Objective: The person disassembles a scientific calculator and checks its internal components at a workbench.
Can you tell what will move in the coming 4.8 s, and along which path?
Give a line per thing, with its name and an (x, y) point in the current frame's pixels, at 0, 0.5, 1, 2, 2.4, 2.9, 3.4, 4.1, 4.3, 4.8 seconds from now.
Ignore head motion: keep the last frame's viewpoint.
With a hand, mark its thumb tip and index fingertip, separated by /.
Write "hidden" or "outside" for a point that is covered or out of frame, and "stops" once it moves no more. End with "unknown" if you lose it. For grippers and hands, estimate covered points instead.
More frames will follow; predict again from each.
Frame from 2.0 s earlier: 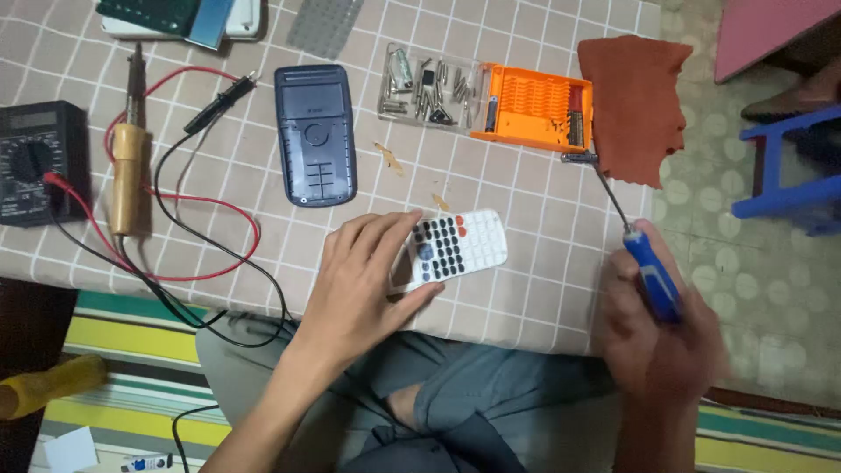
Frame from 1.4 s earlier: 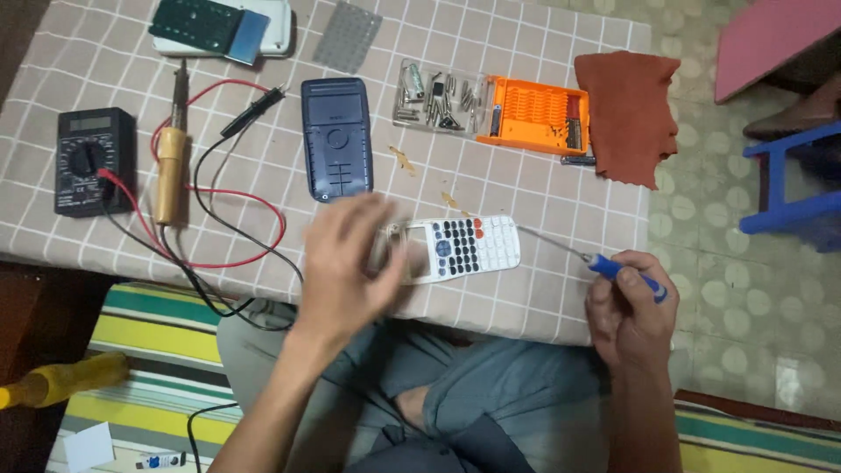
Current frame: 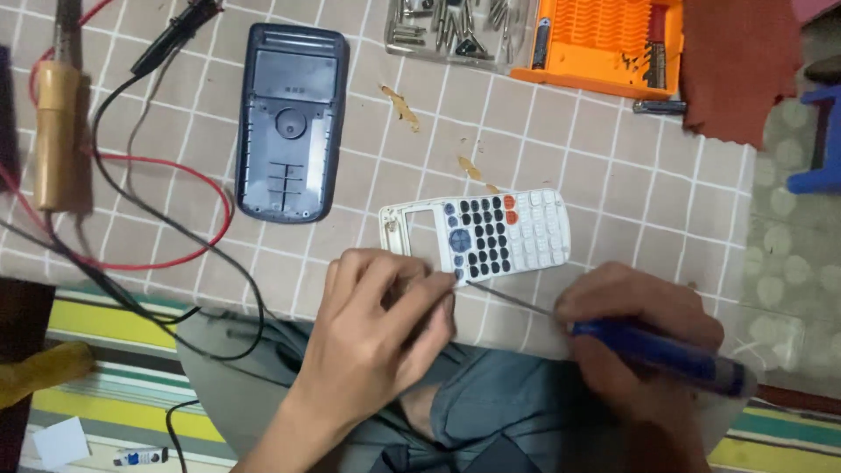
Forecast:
blue-handled screwdriver: (624, 340) (620, 345) (611, 345) (616, 337) (619, 322) (613, 318) (611, 317) (622, 315) stops
small blue calculator key: (459, 275) (459, 275) (458, 280) (266, 73) stops
left hand: (442, 312)/(447, 279) (443, 314)/(450, 278) (456, 301)/(451, 272) (350, 196)/(353, 167) (440, 302)/(449, 262) (448, 301)/(456, 261) (461, 277)/(452, 251) (436, 264)/(430, 246) (450, 274)/(448, 250) (448, 268)/(437, 257)
right hand: (581, 336)/(579, 317) (572, 346)/(569, 313) (561, 344)/(561, 317) (575, 334)/(573, 301) (579, 319)/(575, 291) (569, 316)/(566, 290) (566, 313)/(562, 293) (579, 306)/(576, 283) stops

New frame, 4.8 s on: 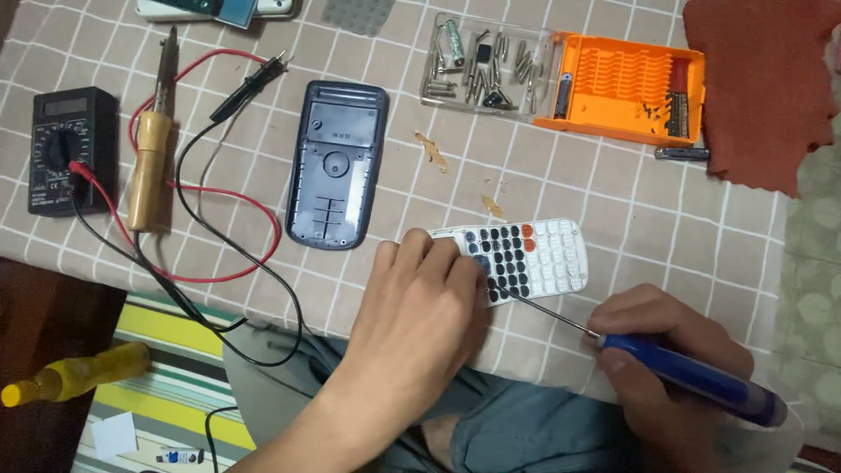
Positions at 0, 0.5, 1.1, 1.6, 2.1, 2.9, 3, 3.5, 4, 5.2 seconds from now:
blue-handled screwdriver: (650, 359) (651, 356) (642, 350) (632, 348) (623, 351) (626, 344) (630, 343) (607, 354) (603, 346) (648, 344)
round blue navigation button: (482, 264) (482, 264) (482, 264) (492, 260) (490, 261) (346, 115) (363, 126) stops
left hand: (479, 299)/(469, 289) (321, 131)/(316, 128) (448, 290)/(460, 254) (471, 297)/(481, 259) (479, 286)/(476, 258) (335, 135)/(335, 120) (341, 149)/(335, 122) (468, 296)/(476, 255) (468, 285)/(476, 248) (487, 289)/(488, 267)
right hand: (604, 347)/(602, 324) (607, 345)/(605, 323) (595, 339)/(597, 317) (584, 337)/(586, 316) (580, 341)/(578, 318) (590, 336)/(586, 311) (590, 337)/(587, 310) (565, 342)/(572, 306) (567, 340)/(569, 301) (612, 334)/(605, 310)

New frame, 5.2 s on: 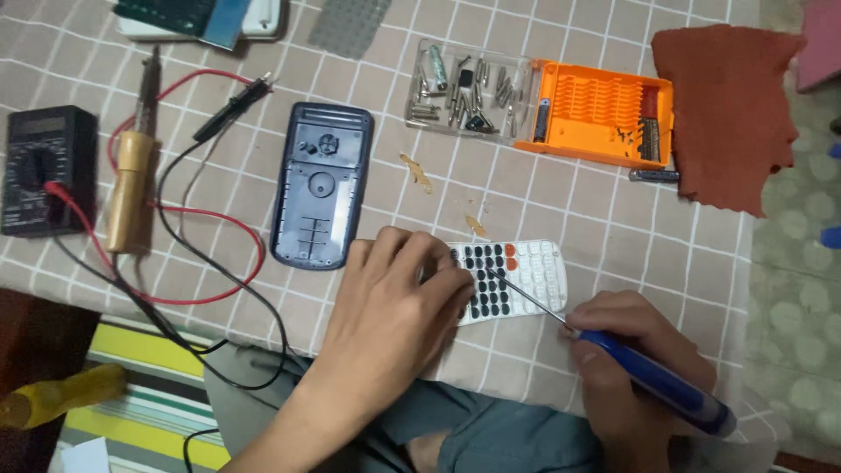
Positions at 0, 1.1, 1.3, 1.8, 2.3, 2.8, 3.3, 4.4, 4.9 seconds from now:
blue-handled screwdriver: (620, 355) (608, 353) (608, 341) (594, 332) (591, 339) (640, 338) (630, 331) (610, 428) (605, 427)
white calculator front shell: (478, 280) (482, 286) (482, 286) (488, 289) (486, 290) (482, 300) stops
small blue calculator key: (454, 242) (454, 242) (454, 242) (465, 256) (471, 260) (407, 203) (347, 149) stops
left hand: (464, 302)/(465, 281) (364, 213)/(368, 186) (446, 307)/(450, 267) (452, 316)/(458, 272) (458, 288)/(467, 256) (414, 253)/(420, 226) (336, 165)/(338, 145) (460, 380)/(463, 352) (457, 371)/(463, 343)
right hand: (586, 345)/(579, 322) (573, 342)/(572, 322) (558, 318)/(563, 302) (550, 324)/(554, 299) (552, 328)/(551, 302) (600, 318)/(597, 304) (598, 317)/(591, 297) (565, 418)/(574, 390) (561, 409)/(572, 386)

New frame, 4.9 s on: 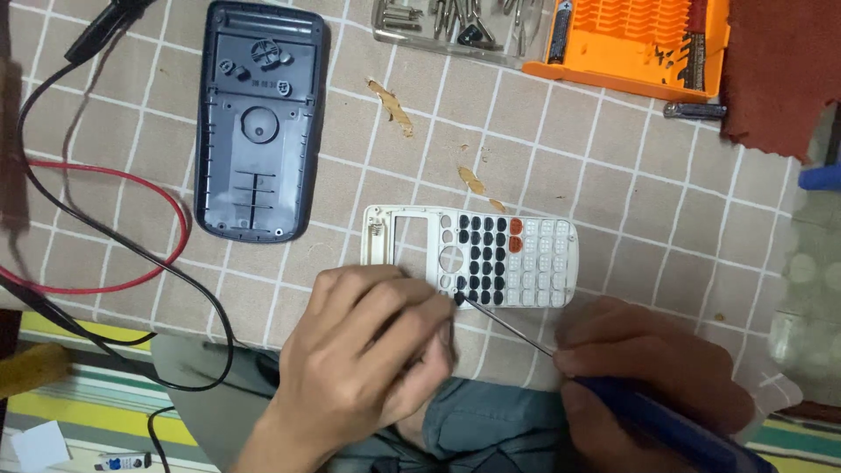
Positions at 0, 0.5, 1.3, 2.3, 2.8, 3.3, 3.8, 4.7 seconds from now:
blue-handled screwdriver: (618, 398) (626, 401) (664, 366) (631, 357) (620, 363) (614, 361) (646, 357) (663, 351)
small black calculator key: (459, 298) (469, 296) (269, 69) stops
left hand: (441, 336)/(448, 305) (448, 333)/(462, 291) (368, 258)/(360, 235) (441, 312)/(453, 271) (445, 303)/(456, 267) (455, 300)/(459, 261) (448, 299)/(443, 269) (358, 206)/(360, 187)
right hand: (564, 376)/(580, 351) (556, 397)/(562, 362) (623, 341)/(617, 330) (586, 345)/(592, 319) (571, 354)/(573, 320) (570, 355)/(569, 326) (596, 338)/(600, 321) (608, 331)/(612, 309)

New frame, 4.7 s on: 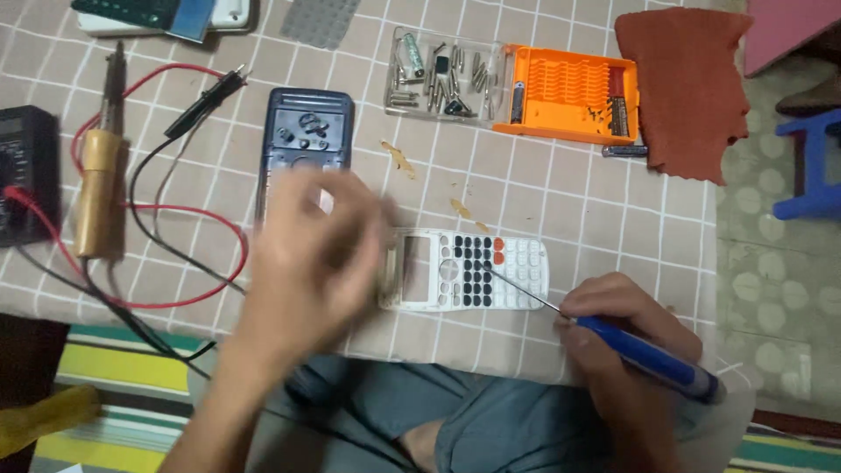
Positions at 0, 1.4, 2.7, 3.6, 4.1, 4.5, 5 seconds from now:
blue-handled screwdriver: (612, 338) (547, 357) (620, 355) (600, 325) (576, 317) (592, 313) (605, 311)
small black calculator key: (459, 240) (459, 240) (459, 240) (459, 240) (467, 241) (465, 241) (308, 129)
left hand: (374, 234)/(375, 220) (456, 307)/(456, 262) (445, 272)/(465, 247) (456, 265)/(456, 233) (459, 265)/(462, 236) (461, 257)/(461, 232) (298, 142)/(293, 124)
right hand: (570, 326)/(571, 308) (521, 341)/(533, 313) (586, 336)/(582, 319) (552, 302)/(554, 290) (536, 298)/(540, 284) (541, 298)/(544, 283) (573, 293)/(572, 281)

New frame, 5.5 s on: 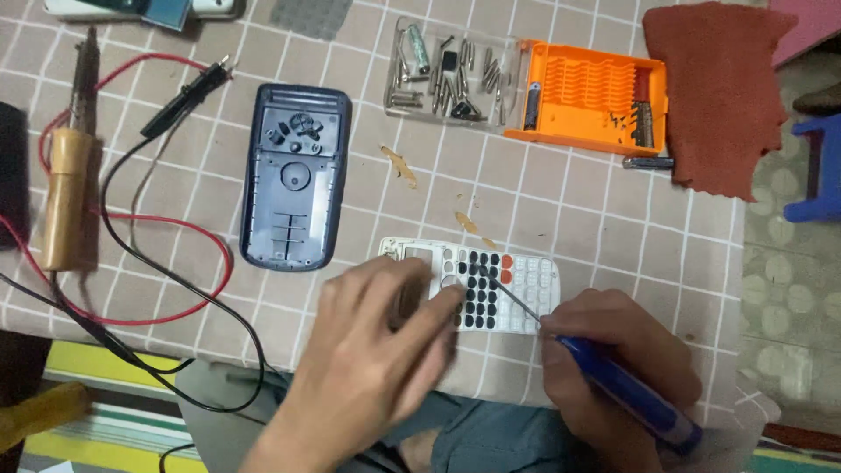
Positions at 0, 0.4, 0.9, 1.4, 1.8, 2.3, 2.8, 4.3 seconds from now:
blue-handled screwdriver: (594, 365) (584, 367) (582, 365) (590, 370) (598, 356) (616, 356) (605, 413) (617, 391)
small black calculator key: (463, 268) (463, 268) (467, 268) (373, 198) (296, 139) hidden hidden hidden
left hand: (438, 336)/(455, 291) (452, 334)/(456, 281) (454, 320)/(456, 270) (449, 303)/(465, 272) (286, 155)/(287, 135) (316, 179)/(318, 158) (440, 384)/(447, 347) (357, 283)/(350, 268)
right hand: (550, 340)/(555, 325) (542, 347)/(551, 323) (538, 345)/(547, 321) (543, 360)/(542, 333) (557, 328)/(556, 311) (569, 324)/(569, 313) (563, 406)/(570, 378) (577, 379)/(580, 355)

